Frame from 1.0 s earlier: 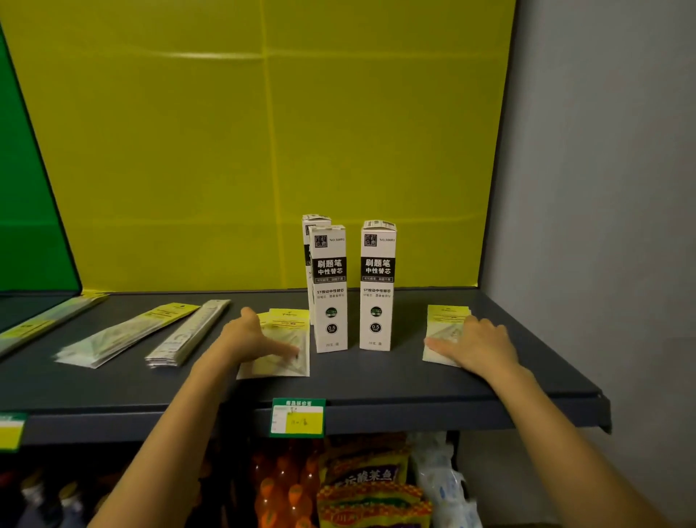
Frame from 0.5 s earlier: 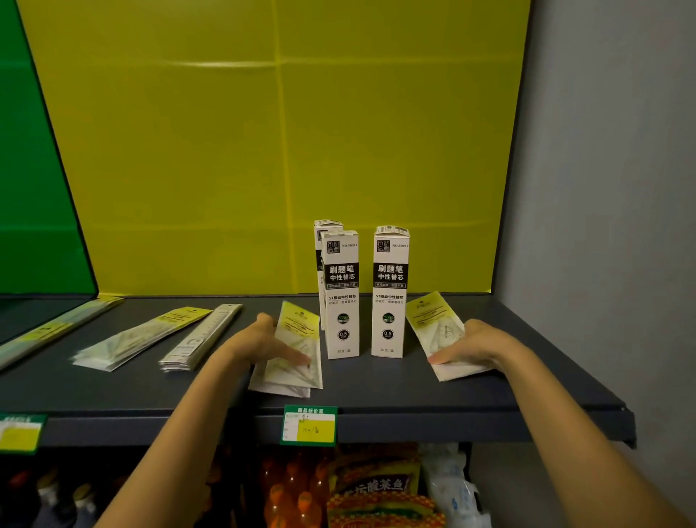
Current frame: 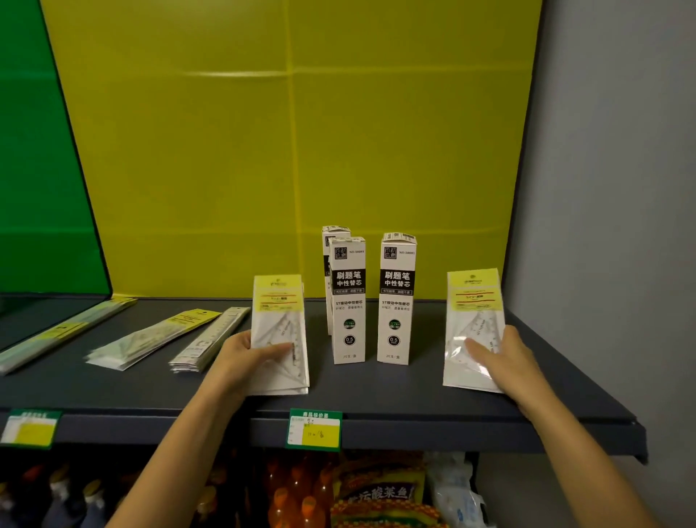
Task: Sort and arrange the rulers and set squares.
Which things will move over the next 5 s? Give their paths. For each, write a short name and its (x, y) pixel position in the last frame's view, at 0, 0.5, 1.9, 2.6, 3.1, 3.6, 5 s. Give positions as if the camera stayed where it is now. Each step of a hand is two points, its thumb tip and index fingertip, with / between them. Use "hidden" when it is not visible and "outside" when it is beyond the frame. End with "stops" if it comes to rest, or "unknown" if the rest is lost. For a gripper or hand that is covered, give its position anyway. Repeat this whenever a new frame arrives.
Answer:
bunch of yellow-topped set square packs: (278, 333) (102, 351) (128, 319) (137, 349) (135, 364) (146, 374) hidden
bunch of yellow-topped set square packs: (474, 330) (405, 314) (177, 298) (161, 320) (144, 335) (152, 341) (132, 336)
stack of yellow-labelled long rulers: (63, 331) (63, 331) (63, 331) (63, 331) (63, 331) (63, 331) (79, 338)
left hand: (291, 351)/(286, 341) (106, 356)/(108, 345) (120, 318)/(129, 304) (142, 317)/(157, 318) (140, 321)/(160, 318) (137, 310)/(150, 308) (57, 313)/(72, 316)
right hand: (464, 339)/(483, 333) (385, 316)/(408, 306) (175, 300)/(196, 291) (159, 330)/(173, 314) (140, 318)/(158, 312) (157, 305)/(172, 312) (73, 312)/(90, 310)

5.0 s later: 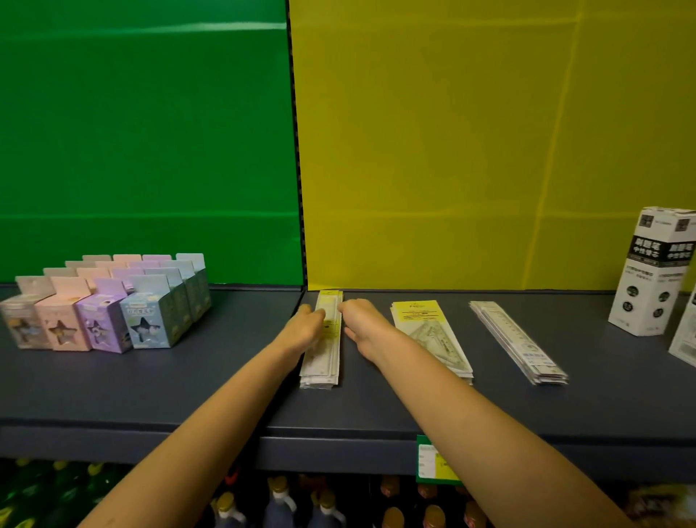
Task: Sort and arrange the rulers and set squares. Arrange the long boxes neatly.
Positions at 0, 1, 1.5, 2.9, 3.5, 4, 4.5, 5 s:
stack of yellow-labelled long rulers: (324, 337) (325, 337) (340, 323) stops
tall white and black pen refill box: (652, 271) (652, 271) (652, 271) (652, 271) (695, 283) (692, 295) (695, 297) outside
tall white and black pen refill box: (686, 327) (686, 327) (686, 327) (686, 327) (686, 327) (686, 327) outside outside
left hand: (322, 311)/(317, 313) (326, 320)/(321, 309) (376, 323)/(377, 326) (670, 296)/(604, 256) outside/(653, 272) outside/(666, 287) outside/(684, 300) outside
right hand: (343, 309)/(341, 307) (322, 324)/(327, 314) (566, 340)/(541, 324) outside outside outside outside outside

